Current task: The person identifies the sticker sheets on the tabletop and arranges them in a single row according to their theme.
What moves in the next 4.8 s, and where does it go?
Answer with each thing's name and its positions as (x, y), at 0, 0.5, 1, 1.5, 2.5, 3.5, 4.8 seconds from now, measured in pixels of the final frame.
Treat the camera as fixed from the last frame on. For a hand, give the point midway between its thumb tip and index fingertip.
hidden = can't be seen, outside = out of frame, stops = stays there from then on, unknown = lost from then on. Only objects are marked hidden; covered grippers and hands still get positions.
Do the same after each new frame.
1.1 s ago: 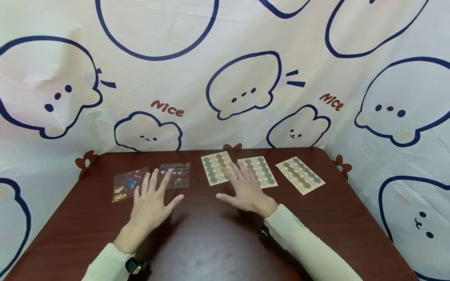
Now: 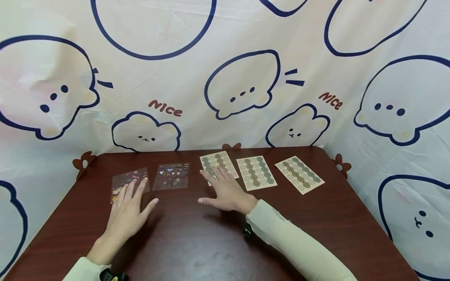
clear sticker sheet with colorful cartoons: (129, 185) (129, 185) (129, 185) (129, 185) (129, 185) (130, 185) (124, 204)
left hand: (148, 188) (135, 188) (131, 190) (128, 186) (118, 186) (114, 188) (108, 206)
right hand: (195, 184) (190, 184) (184, 185) (182, 185) (173, 188) (164, 191) (159, 201)

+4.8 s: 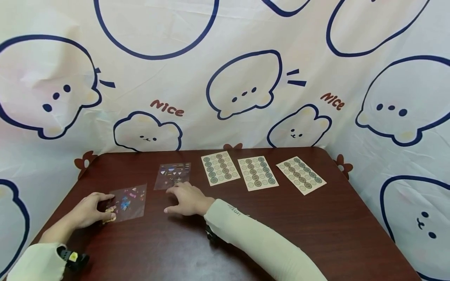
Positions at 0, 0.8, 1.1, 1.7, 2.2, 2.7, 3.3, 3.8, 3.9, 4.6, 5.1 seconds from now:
clear sticker sheet with colorful cartoons: (126, 204) (131, 214) (133, 216) (132, 216) (133, 216) stops
left hand: (110, 205) (115, 214) (119, 216) (118, 213) (119, 214) stops
right hand: (160, 201) (150, 213) (143, 216) (143, 215) (144, 215) (144, 215) (145, 214) (145, 213) (145, 213) (142, 209) (144, 210)

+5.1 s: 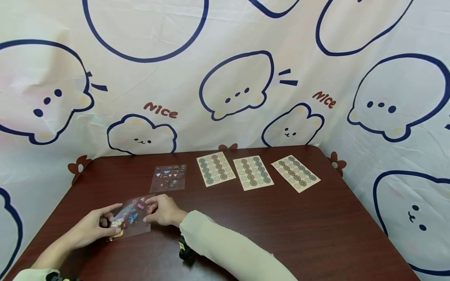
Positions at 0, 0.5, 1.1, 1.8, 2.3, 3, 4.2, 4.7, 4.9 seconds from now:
clear sticker sheet with colorful cartoons: (130, 217) (131, 215) (130, 216) (136, 217) (144, 219) (150, 219) (160, 219) stops
left hand: (117, 216) (120, 214) (118, 211) (124, 212) (132, 214) (138, 215) (147, 216) stops
right hand: (139, 213) (140, 212) (140, 211) (147, 213) (154, 214) (159, 214) (169, 214) stops

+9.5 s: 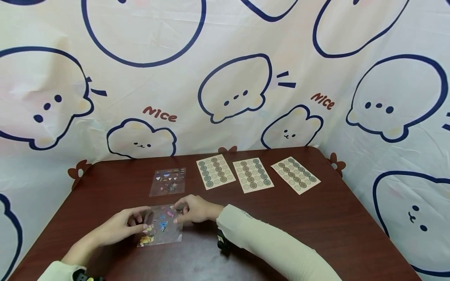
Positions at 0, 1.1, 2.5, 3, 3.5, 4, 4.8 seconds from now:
left hand: (147, 217) (147, 193) (152, 183) (154, 181) (154, 184) stops
right hand: (170, 215) (177, 191) (176, 187) stops

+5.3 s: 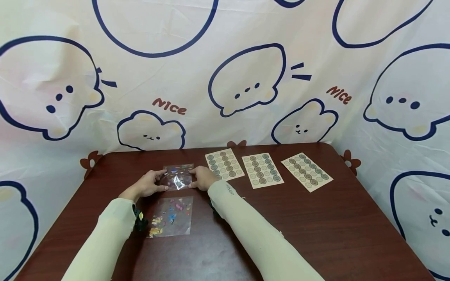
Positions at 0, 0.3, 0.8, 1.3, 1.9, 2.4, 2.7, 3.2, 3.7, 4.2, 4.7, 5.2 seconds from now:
clear sticker sheet with small gems: (178, 177) (178, 177) (178, 178) (177, 177) (177, 177) (176, 180) (176, 180) (179, 182) (185, 184) (190, 183) (194, 186) (200, 190)
left hand: (163, 179) (163, 179) (163, 179) (163, 178) (160, 178) (159, 182) (159, 180) (162, 182) (168, 183) (173, 184) (177, 187) (183, 189)
right hand: (184, 178) (183, 179) (183, 179) (182, 176) (180, 176) (181, 179) (183, 179) (186, 181) (194, 183) (198, 182) (202, 185) (209, 187)

